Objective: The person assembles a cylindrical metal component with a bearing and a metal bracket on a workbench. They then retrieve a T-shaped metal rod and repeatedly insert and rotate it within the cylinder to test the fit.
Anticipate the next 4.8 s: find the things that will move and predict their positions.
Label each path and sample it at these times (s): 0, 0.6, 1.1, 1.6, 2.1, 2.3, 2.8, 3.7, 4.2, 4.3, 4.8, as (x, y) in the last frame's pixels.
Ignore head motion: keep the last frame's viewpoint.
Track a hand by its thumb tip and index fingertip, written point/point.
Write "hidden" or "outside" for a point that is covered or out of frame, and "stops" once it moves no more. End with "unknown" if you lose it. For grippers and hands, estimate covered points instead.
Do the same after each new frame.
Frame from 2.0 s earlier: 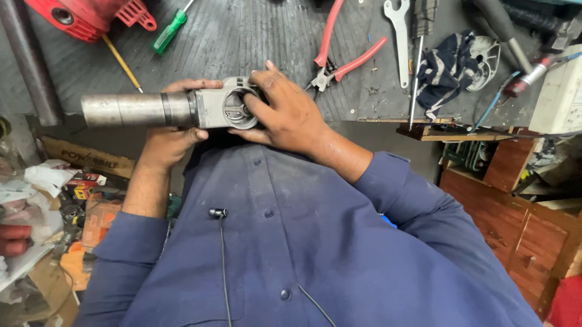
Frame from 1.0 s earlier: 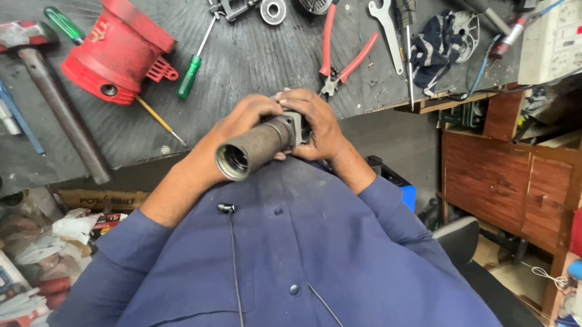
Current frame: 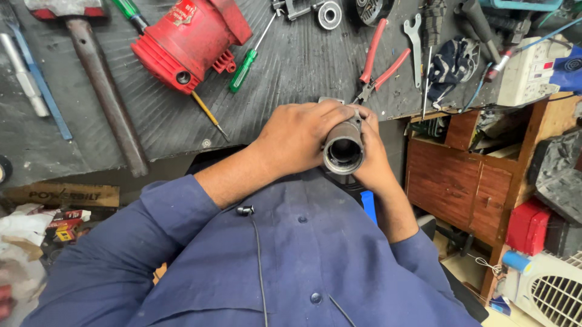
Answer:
grey metal housing with steel cylinder: (344, 141) (343, 142) (343, 143) (343, 141) (333, 139) (313, 133) (331, 97) (384, 95) (379, 108) stops
red-handled circlip pliers: (371, 80) (371, 80) (371, 80) (371, 80) (371, 80) (371, 80) (371, 80) (371, 80) (397, 90) (415, 82) (419, 73)
left hand: (338, 141)/(353, 112) (340, 140)/(350, 111) (343, 140)/(351, 111) (344, 143)/(355, 113) (336, 149)/(344, 115) (322, 140)/(329, 110) (325, 143)/(320, 132) (421, 120)/(423, 68) (397, 80)/(395, 71) (396, 88)/(395, 76) (381, 96)/(383, 92)
right hand: (330, 156)/(341, 118) (349, 125)/(356, 106) (351, 124)/(352, 107) (358, 129)/(368, 104) (333, 148)/(351, 110) (322, 150)/(338, 110) (347, 112)/(358, 74) (422, 107)/(432, 90) (440, 95)/(443, 90) (451, 90)/(455, 85) (442, 113)/(455, 106)

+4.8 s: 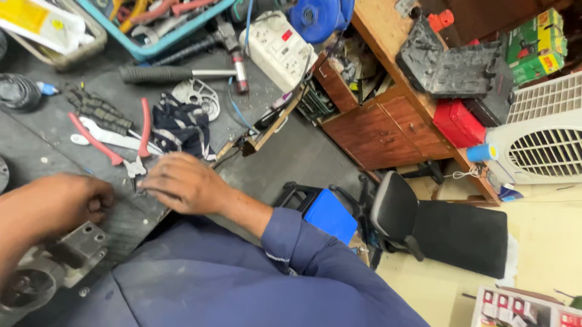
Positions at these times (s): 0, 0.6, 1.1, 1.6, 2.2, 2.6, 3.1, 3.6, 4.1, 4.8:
grey metal housing with steel cylinder: (27, 286) outside outside outside outside outside outside outside stops
left hand: (98, 217)/(106, 205) outside outside outside outside outside outside outside outside outside
right hand: (153, 194)/(142, 185) (114, 230)/(106, 213) (73, 282)/(40, 244) outside outside (12, 317)/outside outside outside outside outside

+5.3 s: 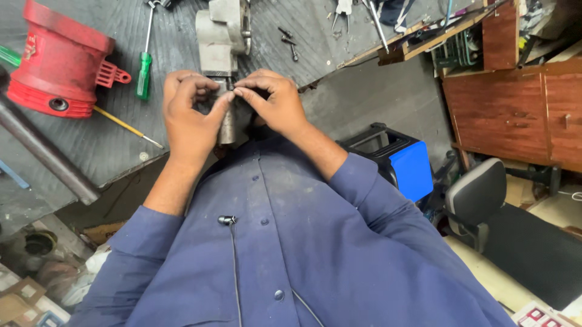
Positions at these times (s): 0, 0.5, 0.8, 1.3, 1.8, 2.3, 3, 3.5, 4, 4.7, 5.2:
left hand: (230, 97)/(215, 89) (239, 86)/(227, 85) (245, 78)/(235, 79) (158, 99)/(146, 96) (211, 123)/(208, 114) (341, 159)/(354, 153) (531, 128)/(561, 107) outside outside outside unknown
right hand: (237, 91)/(236, 83) (351, 18)/(349, 13) outside (295, 38)/(304, 34) (307, 97)/(306, 92) (398, 180)/(390, 146) outside outside outside outside outside

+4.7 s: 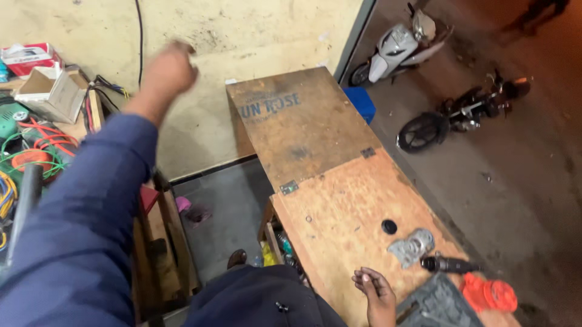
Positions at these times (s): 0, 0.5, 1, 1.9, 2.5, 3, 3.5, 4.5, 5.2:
right hand: (365, 275)/(362, 268) (367, 259)/(366, 253) (320, 246)/(321, 245) outside/(337, 316) outside unknown

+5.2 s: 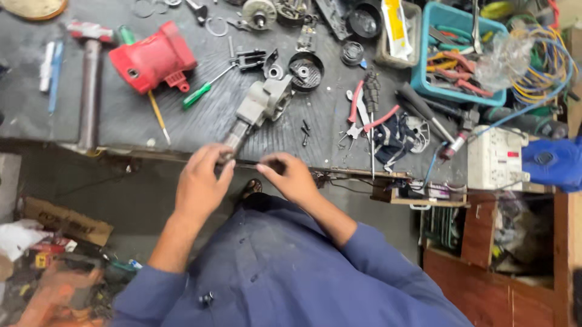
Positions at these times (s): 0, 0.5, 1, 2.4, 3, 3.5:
grey metal housing with steel cylinder: (251, 111) (251, 111) (242, 115) (237, 110) stops
left hand: (230, 165)/(227, 153) (222, 131)/(229, 116) (214, 131)/(227, 116) (211, 124)/(223, 106) (210, 126)/(223, 110) (212, 127)/(223, 111)
right hand: (260, 169)/(263, 164) (228, 136)/(237, 146) (235, 134)/(242, 144) (226, 130)/(239, 135) stops

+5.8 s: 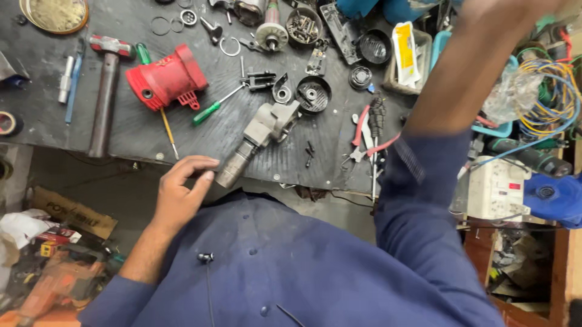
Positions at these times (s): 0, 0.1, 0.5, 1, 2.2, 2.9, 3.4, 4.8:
red T-shaped metal rod: hidden hidden (276, 156) (212, 205) (207, 207) (204, 213) (205, 219) (205, 219)
left hand: (212, 173)/(214, 161) (225, 184)/(224, 157) (216, 172)/(237, 172) (157, 233)/(175, 221) (166, 263)/(174, 247) (169, 272)/(172, 249) (177, 279)/(178, 254) (163, 288)/(167, 268)

